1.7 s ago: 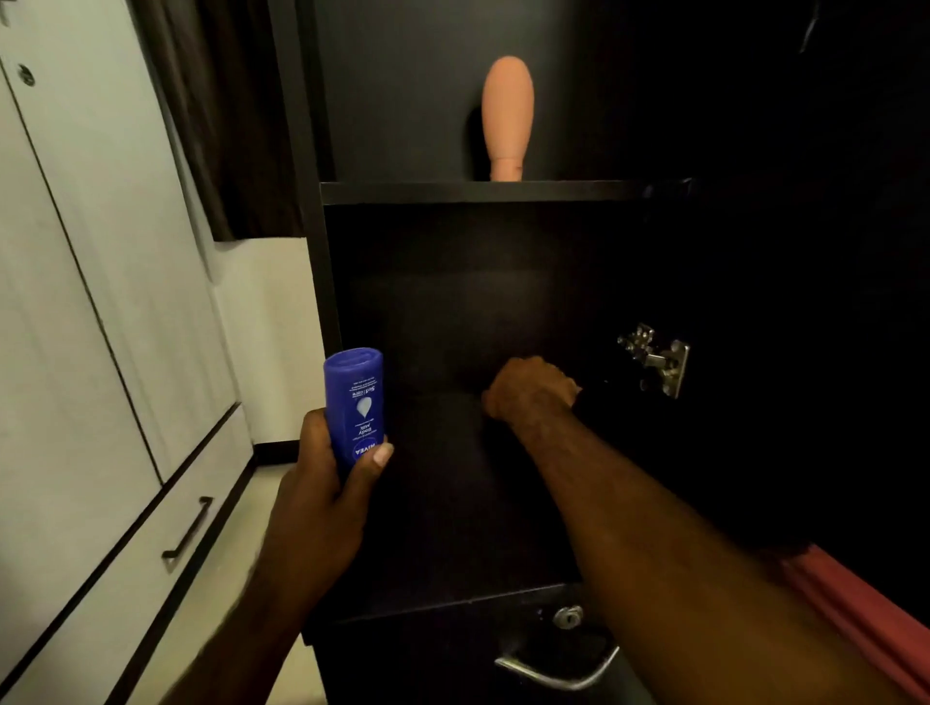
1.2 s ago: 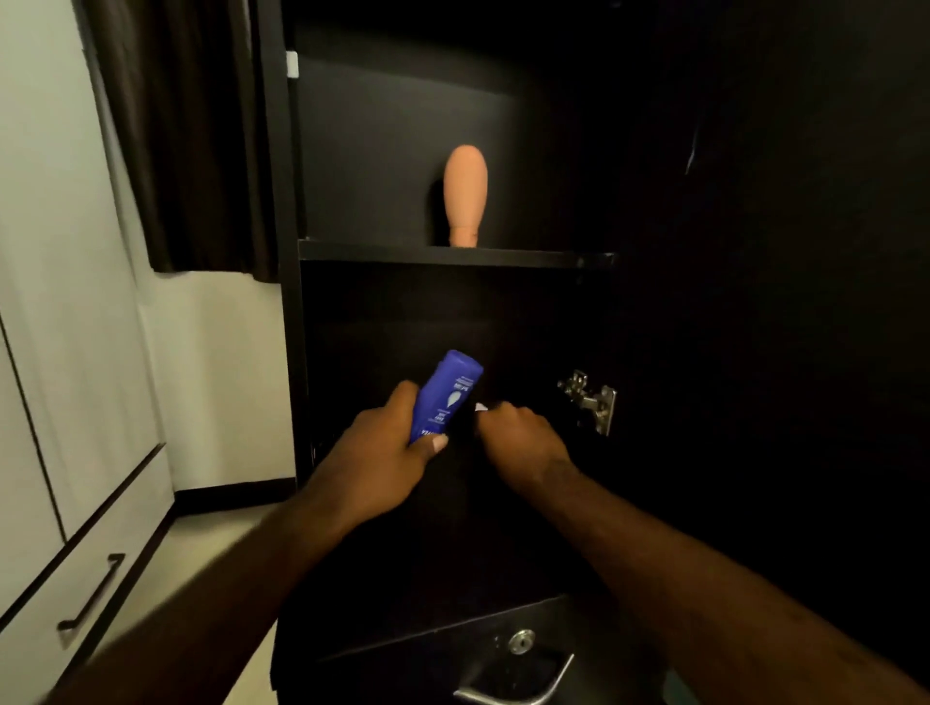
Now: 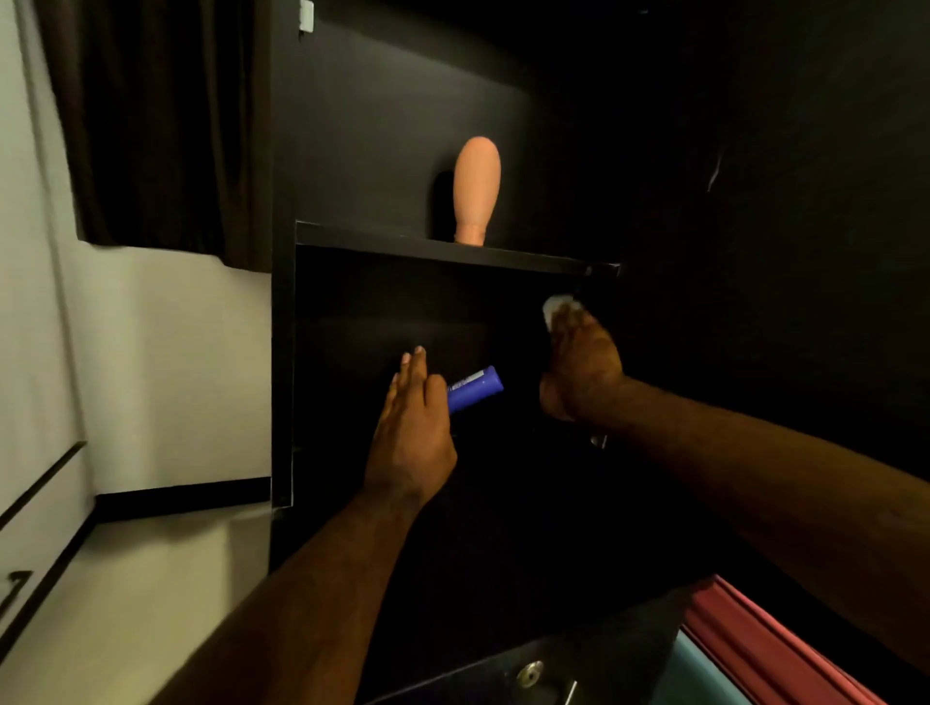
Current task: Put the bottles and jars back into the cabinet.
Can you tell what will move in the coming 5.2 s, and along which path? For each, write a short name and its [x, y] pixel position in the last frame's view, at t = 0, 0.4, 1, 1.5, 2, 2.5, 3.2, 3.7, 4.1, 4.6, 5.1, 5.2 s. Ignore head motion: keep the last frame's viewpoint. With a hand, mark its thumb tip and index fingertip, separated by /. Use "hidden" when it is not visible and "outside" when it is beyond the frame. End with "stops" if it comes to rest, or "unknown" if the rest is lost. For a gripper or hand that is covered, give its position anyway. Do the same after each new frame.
blue Nivea lotion bottle: [465, 392] [472, 399] [457, 389] [458, 389] [460, 390] [463, 391] [455, 390] [458, 390] [453, 385] [435, 372] [447, 381] [449, 382]
white wet wipe: [558, 310] [545, 362] [543, 406] [541, 409] [540, 371] [572, 284] [562, 296] [555, 304] [510, 366] [524, 404] [538, 444] [556, 455]
left hand: [441, 417]/[438, 381] [446, 421]/[446, 381] [427, 420]/[425, 377] [430, 418]/[425, 377] [436, 419]/[427, 377] [434, 415]/[430, 381] [427, 420]/[423, 382] [434, 422]/[427, 380] [437, 417]/[418, 377] [428, 400]/[396, 362] [439, 411]/[411, 371] [440, 412]/[415, 372]
right hand: [540, 375]/[557, 311] [538, 429]/[529, 388] [529, 456]/[531, 459] [545, 449]/[545, 436] [500, 406]/[499, 392] [569, 369]/[580, 309] unknown

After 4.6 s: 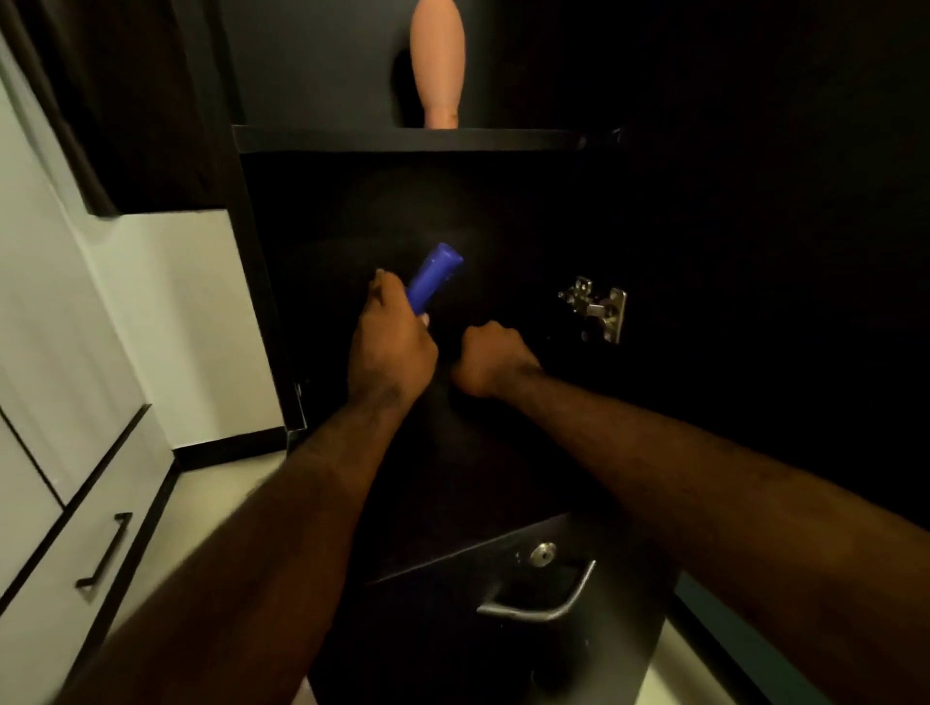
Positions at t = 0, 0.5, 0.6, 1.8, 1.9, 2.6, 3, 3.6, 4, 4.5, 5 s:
blue Nivea lotion bottle: [427, 282] [441, 291] [443, 293] [206, 498] [232, 504] [219, 478] [262, 480] [296, 501] [302, 481] [379, 485] [398, 505]
white wet wipe: [527, 306] [546, 345] [565, 353] [405, 498] [485, 476] [333, 408] [314, 403] [320, 380] [367, 413] [446, 469] [547, 507]
left hand: [424, 312]/[385, 277] [435, 322]/[402, 284] [436, 322]/[405, 284] [287, 507]/[251, 448] [315, 516]/[274, 457] [251, 503]/[193, 440] [267, 519]/[220, 443] [288, 543]/[253, 466] [326, 510]/[295, 460] [379, 502]/[349, 464] [430, 500]/[355, 442]
right hand: [454, 364]/[464, 356] [511, 378]/[541, 360] [516, 381]/[552, 380] [330, 667]/[394, 504] [429, 611]/[482, 487] [277, 513]/[312, 425] [286, 492]/[277, 465] [332, 442]/[317, 412] [337, 491]/[340, 495] [468, 482]/[439, 465] [556, 488]/[536, 513]

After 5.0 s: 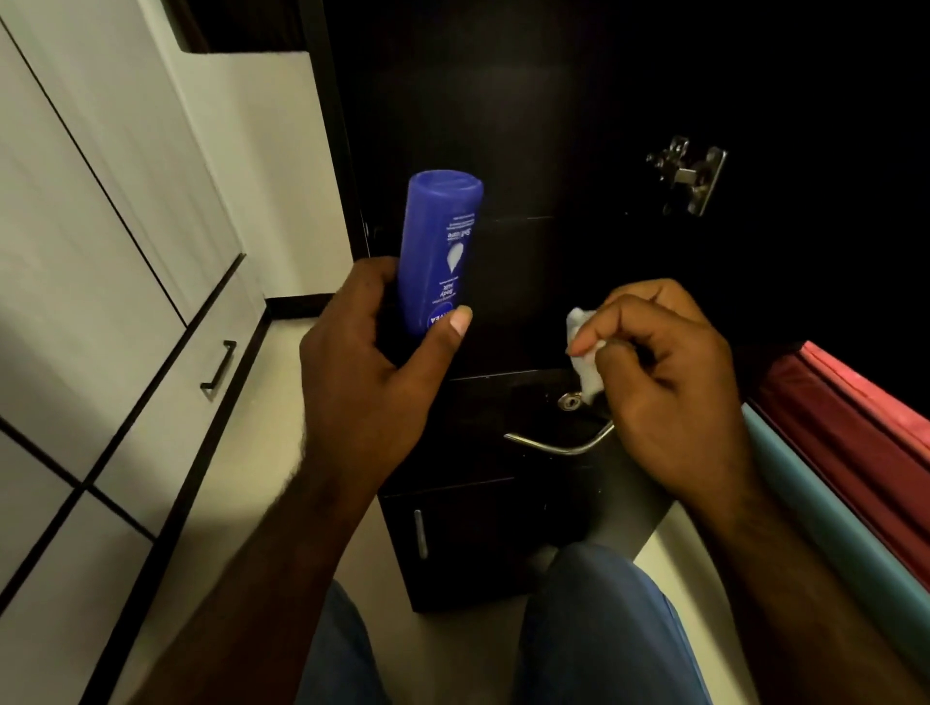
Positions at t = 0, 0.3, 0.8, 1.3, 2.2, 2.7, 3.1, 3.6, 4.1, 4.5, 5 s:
blue Nivea lotion bottle: [437, 262] [467, 186] [509, 130] [507, 158] [514, 161] stops
white wet wipe: [584, 349] [579, 371] [556, 201] [542, 205] [572, 233] [588, 431] [581, 463] [621, 553] [528, 427] [450, 489] hidden
dark drawer with curved metal handle: [562, 423] [562, 423] [562, 423] [562, 423] [562, 423] [562, 423] [570, 426] [608, 495] [603, 544] stops
left hand: [474, 310]/[414, 256] [497, 248]/[456, 191] [515, 176]/[503, 151] [506, 196]/[494, 185] [500, 227]/[477, 185] [510, 425]/[507, 398] [508, 452]/[514, 405] [524, 494]/[483, 441] [529, 521]/[449, 378] [525, 562]/[430, 341] [525, 521]/[450, 370]
right hand: [597, 333]/[573, 352] [563, 278]/[528, 280] [509, 198]/[515, 177] [510, 212]/[512, 194] [533, 242]/[540, 216] [547, 432]/[538, 431] [557, 468]/[552, 471] [569, 588]/[564, 556] [494, 362]/[501, 376] [459, 480]/[420, 479] [479, 375]/[468, 372]

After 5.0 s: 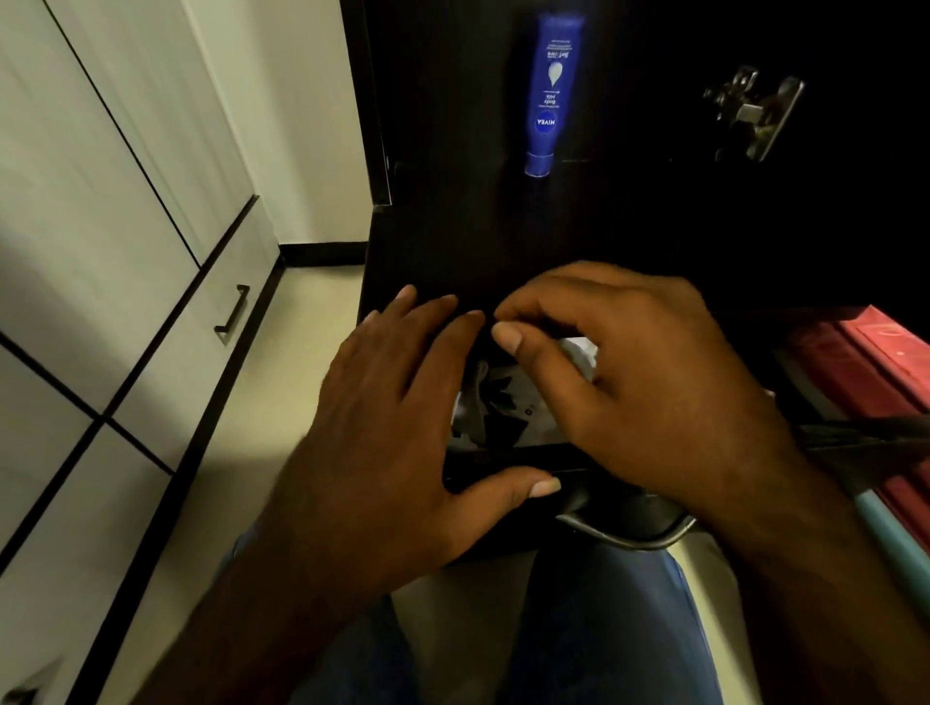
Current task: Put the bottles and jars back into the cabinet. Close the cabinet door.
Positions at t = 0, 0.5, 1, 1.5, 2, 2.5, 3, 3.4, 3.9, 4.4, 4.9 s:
dark drawer with curved metal handle: [625, 504] [601, 445] [563, 385] [597, 365] stops
left hand: [548, 477]/[475, 315] [528, 411]/[476, 312] [486, 346]/[466, 310] [529, 308]/[488, 286] [493, 263]/[480, 244] [497, 217]/[480, 159] unknown
right hand: [509, 319]/[495, 317] [540, 295]/[542, 316] [554, 265]/[567, 309] [553, 231]/[576, 264] [552, 252]/[556, 228] [606, 118]/[605, 95] unknown

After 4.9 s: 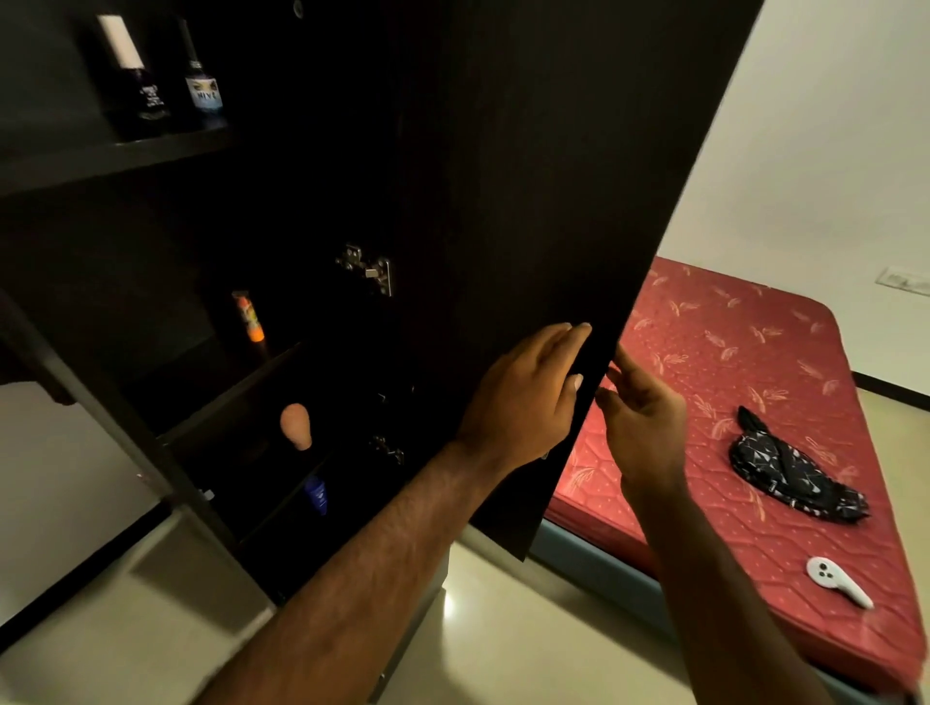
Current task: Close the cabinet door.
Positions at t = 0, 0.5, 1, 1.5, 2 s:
dark cabinet door with mirror: [538, 247] [467, 236] [243, 216] [202, 187] [202, 207]
left hand: [577, 370]/[580, 317] [535, 329]/[505, 286] [190, 201]/[118, 99] [21, 220]/outside [6, 279]/outside
right hand: [599, 389]/[612, 341] [520, 411]/[519, 392] [251, 295]/[236, 204] [76, 271]/[54, 205] [67, 360]/[21, 259]

